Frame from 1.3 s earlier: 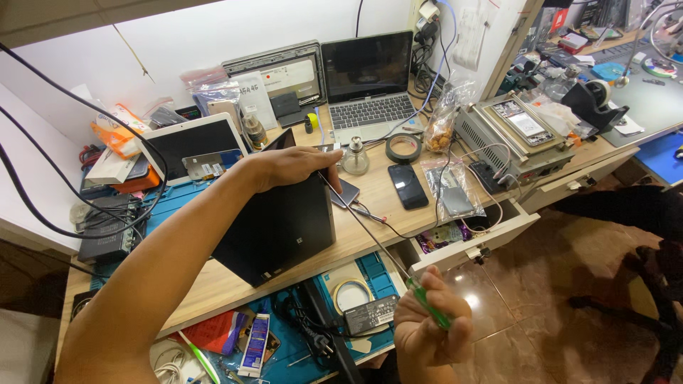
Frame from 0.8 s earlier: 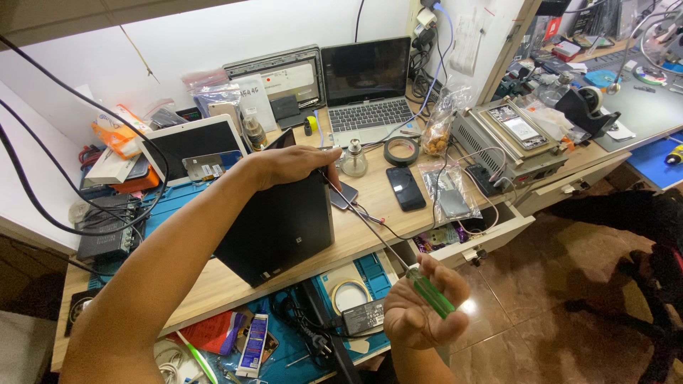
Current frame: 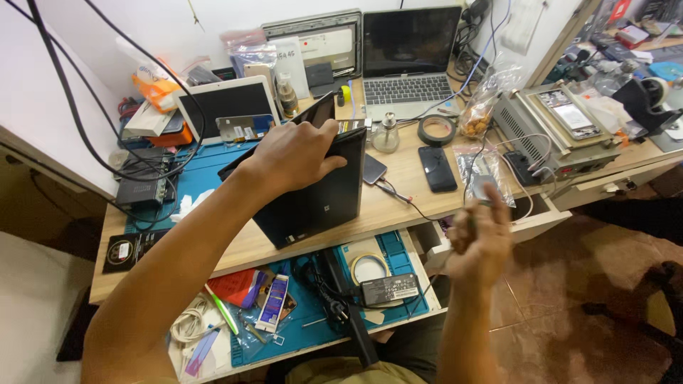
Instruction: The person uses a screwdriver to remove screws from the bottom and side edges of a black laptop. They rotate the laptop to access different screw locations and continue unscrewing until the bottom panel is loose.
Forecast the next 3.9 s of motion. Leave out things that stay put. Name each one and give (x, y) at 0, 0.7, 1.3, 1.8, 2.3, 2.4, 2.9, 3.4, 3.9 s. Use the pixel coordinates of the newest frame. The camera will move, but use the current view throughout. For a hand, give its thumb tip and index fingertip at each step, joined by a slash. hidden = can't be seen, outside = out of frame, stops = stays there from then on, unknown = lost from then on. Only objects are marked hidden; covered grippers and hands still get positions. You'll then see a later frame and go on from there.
black laptop: (302, 199) (284, 207) (264, 221) (285, 253) (285, 231) (286, 227) (293, 219) stops
green-handled screwdriver: (475, 208) (366, 252) (387, 198) (380, 212) (357, 176) (356, 171) (347, 163) (384, 191) (379, 186)
left hand: (343, 162)/(326, 140) (280, 190)/(264, 182) (187, 230)/(169, 227) (220, 275)/(219, 277) (224, 237)/(225, 245) (225, 232)/(226, 241) (231, 218)/(232, 223) (239, 219)/(227, 220) (243, 222)/(229, 222)
right hand: (476, 211)/(486, 189) (352, 223)/(357, 212) (361, 192)/(362, 176) (352, 215)/(357, 195) (335, 182)/(341, 168) (334, 178)/(340, 164) (330, 166)/(336, 156) (325, 172)/(337, 167) (324, 180)/(339, 173)

